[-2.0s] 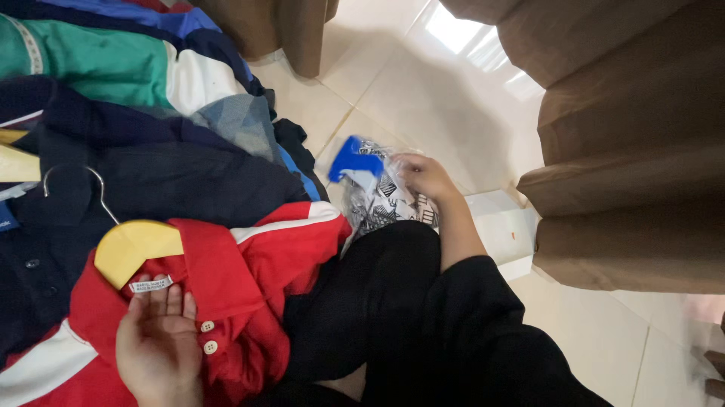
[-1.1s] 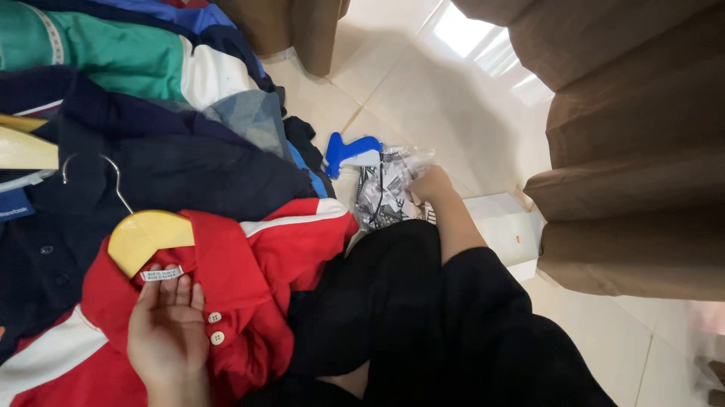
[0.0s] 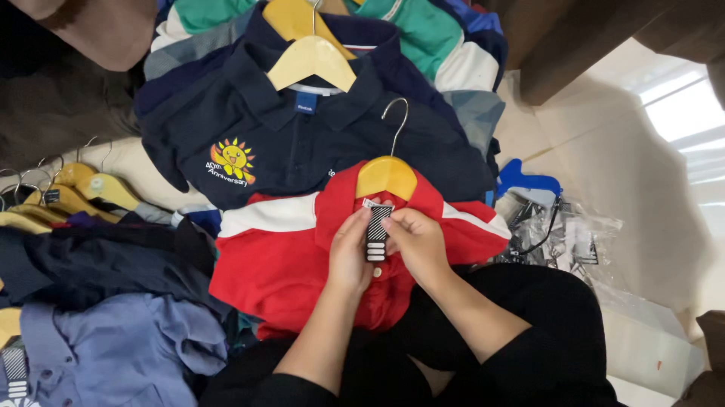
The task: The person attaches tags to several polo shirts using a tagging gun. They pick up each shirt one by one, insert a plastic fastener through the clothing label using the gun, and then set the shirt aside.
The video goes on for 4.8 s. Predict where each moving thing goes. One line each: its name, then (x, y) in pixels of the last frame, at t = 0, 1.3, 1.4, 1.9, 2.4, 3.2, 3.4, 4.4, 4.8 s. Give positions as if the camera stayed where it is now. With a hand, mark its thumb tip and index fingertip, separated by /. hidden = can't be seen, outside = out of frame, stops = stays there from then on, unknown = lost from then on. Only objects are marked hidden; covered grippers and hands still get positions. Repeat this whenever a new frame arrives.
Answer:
blue tagging gun: (527, 183) (572, 160) (612, 163) (437, 217) (437, 215) (434, 212) (433, 212) (428, 210) (425, 210)
left hand: (368, 217)/(375, 210) (367, 218)/(370, 205) (365, 218)/(366, 206) (367, 218)/(367, 205) (368, 222)/(370, 206) (367, 220)/(368, 203) (370, 222)/(367, 203) (381, 225)/(377, 208) (373, 222)/(376, 211)
right hand: (370, 231)/(369, 233) (550, 190)/(600, 173) (580, 190)/(607, 180) (430, 234)/(437, 209) (428, 232)/(433, 211) (423, 228)/(428, 208) (424, 229)/(427, 209) (444, 220)/(427, 195) (441, 224)/(421, 198)

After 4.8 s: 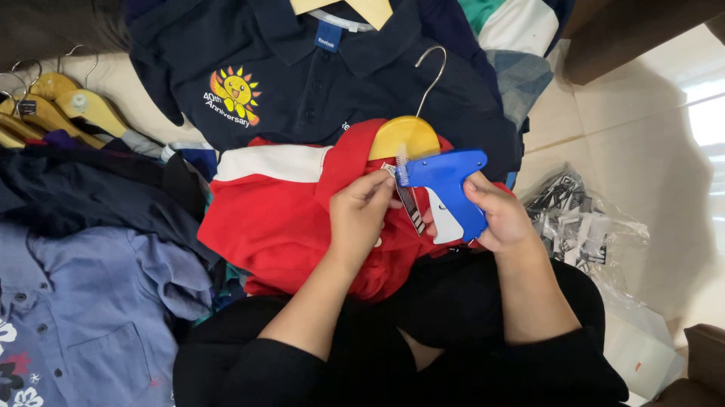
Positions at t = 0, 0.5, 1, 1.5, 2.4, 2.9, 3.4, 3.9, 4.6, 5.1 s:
red polo shirt on hanger: (346, 220) (346, 221) (356, 224) (346, 211) (447, 147) (365, 222) outside outside (40, 388) (40, 388)
navy polo shirt with sun logo on hanger: (315, 90) (315, 90) (315, 90) (315, 90) (315, 90) (315, 90) (315, 90) (315, 90) (330, 165) (316, 216)
blue tagging gun: (447, 183) (444, 182) (531, 179) (577, 217) hidden hidden hidden (580, 213) stops
black and white striped tag: (410, 207) (410, 207) (380, 197) (353, 185) outside stops
left hand: (390, 189)/(394, 177) (392, 188)/(393, 176) (393, 181)/(393, 173) (378, 190)/(374, 178) (368, 295)/(308, 266) (205, 386)/(203, 392) outside outside (329, 255)/(333, 251) (330, 269)/(331, 267)
right hand: (466, 202)/(447, 170) (461, 195)/(451, 166) (533, 208)/(541, 186) (587, 229)/(592, 234) (628, 268)/(637, 272) outside/(708, 348) outside (219, 262)/(211, 246) (453, 82)/(466, 61) (434, 181)/(473, 154)

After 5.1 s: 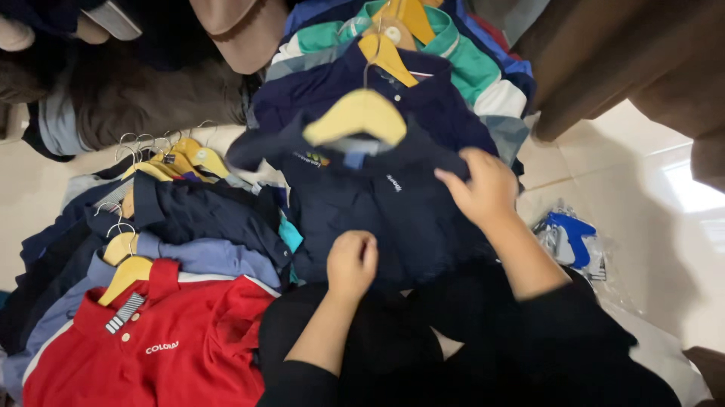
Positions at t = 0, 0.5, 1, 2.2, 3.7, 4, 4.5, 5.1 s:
navy polo shirt with sun logo on hanger: (368, 203) (372, 237) (374, 247) (349, 250) stops
left hand: (374, 249)/(374, 249) (407, 268)/(411, 261) (408, 221)/(399, 227) (411, 228)/(407, 228) (409, 227)/(406, 229) (413, 223)/(410, 231) stops
right hand: (440, 182)/(461, 164) (476, 242)/(493, 228) (473, 243)/(488, 232) (593, 244)/(605, 255) (604, 235)/(608, 238) (594, 265)/(593, 268) (595, 256)/(579, 254) (591, 275)/(592, 278)

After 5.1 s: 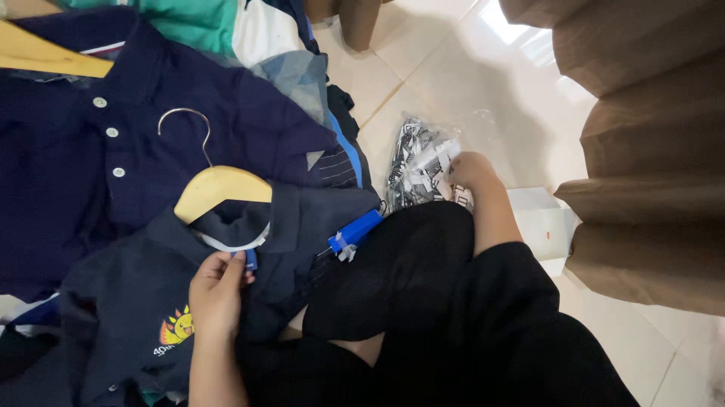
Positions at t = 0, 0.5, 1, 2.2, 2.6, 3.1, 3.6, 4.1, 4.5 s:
navy polo shirt with sun logo on hanger: (215, 296) (212, 298) (207, 293) (195, 299) (197, 293) (197, 294) (204, 289) (194, 290) (181, 296)
blue tagging gun: (355, 232) (355, 232) (355, 232) (355, 232) (355, 232) (355, 232) (348, 235) (358, 208) (334, 273)
black and white striped tag: hidden (457, 159) (250, 282) (248, 287) (245, 311) (250, 276) (253, 276) (251, 279) (246, 284)
left hand: (242, 259)/(243, 271) (240, 261)/(243, 263) (240, 264)/(243, 258) (247, 273)/(245, 262) (236, 265)/(241, 258) (255, 266)/(252, 255) (251, 269)/(249, 261) (251, 275)/(239, 261) (248, 278)/(242, 265)
right hand: (456, 186)/(459, 187) (457, 161)/(467, 158) (260, 268)/(262, 272) (300, 234)/(296, 219) (255, 305)/(255, 306) (262, 275)/(264, 279) (364, 245)/(356, 230) (361, 217)/(353, 192) (336, 266)/(297, 254)

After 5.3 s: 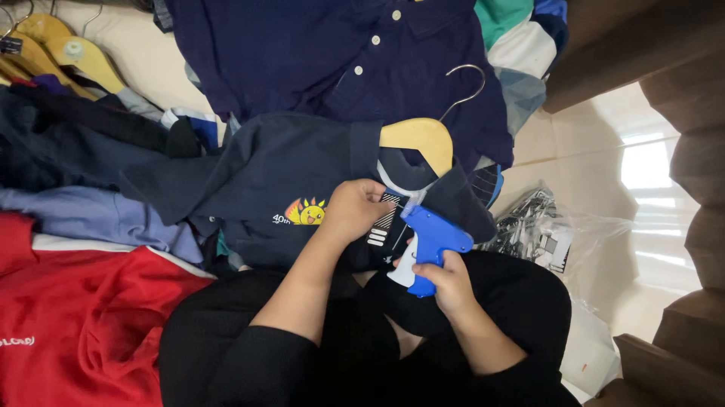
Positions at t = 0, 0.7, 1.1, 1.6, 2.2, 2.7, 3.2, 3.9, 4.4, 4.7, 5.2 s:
navy polo shirt with sun logo on hanger: (328, 187) (332, 188) (332, 189) (329, 190) (329, 189) (327, 188) (331, 194) (329, 189) (354, 159) (461, 123) (398, 130)
blue tagging gun: (431, 243) (429, 240) (430, 237) (442, 227) (439, 224) (437, 224) (628, 223) (556, 241) stops
black and white striped tag: (384, 219) (396, 221) (397, 224) (395, 233) (400, 233) (400, 235) (380, 219) outside stops
left hand: (392, 216)/(389, 204) (396, 212)/(397, 196) (397, 217)/(402, 203) (394, 207)/(395, 198) (399, 209)/(402, 200) (397, 206)/(398, 200) (382, 190)/(390, 190) (397, 202)/(394, 199) (313, 255)/(240, 248) (375, 302)/(307, 240) outside
right hand: (398, 271)/(409, 263) (406, 256)/(411, 257) (401, 254)/(404, 254) (440, 248)/(418, 229) (449, 223)/(417, 229) (443, 224)/(414, 226) (615, 239)/(617, 220) (461, 233)/(477, 219) (534, 271)/(571, 266) outside (685, 372)/(716, 346)

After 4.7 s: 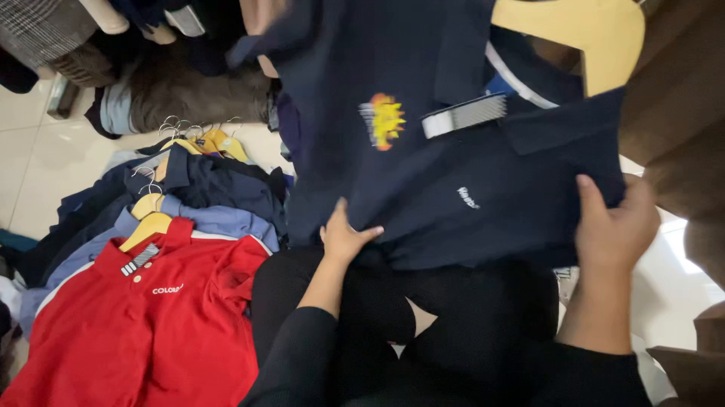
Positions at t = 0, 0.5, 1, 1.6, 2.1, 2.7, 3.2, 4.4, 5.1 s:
navy polo shirt with sun logo on hanger: (442, 153) (384, 153) (88, 350) (160, 271) stops
dark indigo polo shirt on hanger: (367, 129) (367, 129) (367, 129) (367, 129) (378, 166) (365, 174) (378, 175) (381, 217) (380, 235)
left hand: (382, 236)/(343, 205) (207, 227)/(210, 220) outside (296, 226)/(295, 220) (335, 205)/(331, 206) (370, 232)/(356, 240) (350, 226)/(351, 216) (390, 217)/(382, 222) (383, 200)/(378, 204)
right hand: (586, 185)/(611, 188) (486, 171)/(505, 165) (205, 238)/(197, 220) (390, 174)/(392, 171) (449, 126)/(453, 111) (416, 125)/(431, 114) (470, 148)/(479, 143) (437, 228)/(444, 213) (428, 226)/(434, 216)

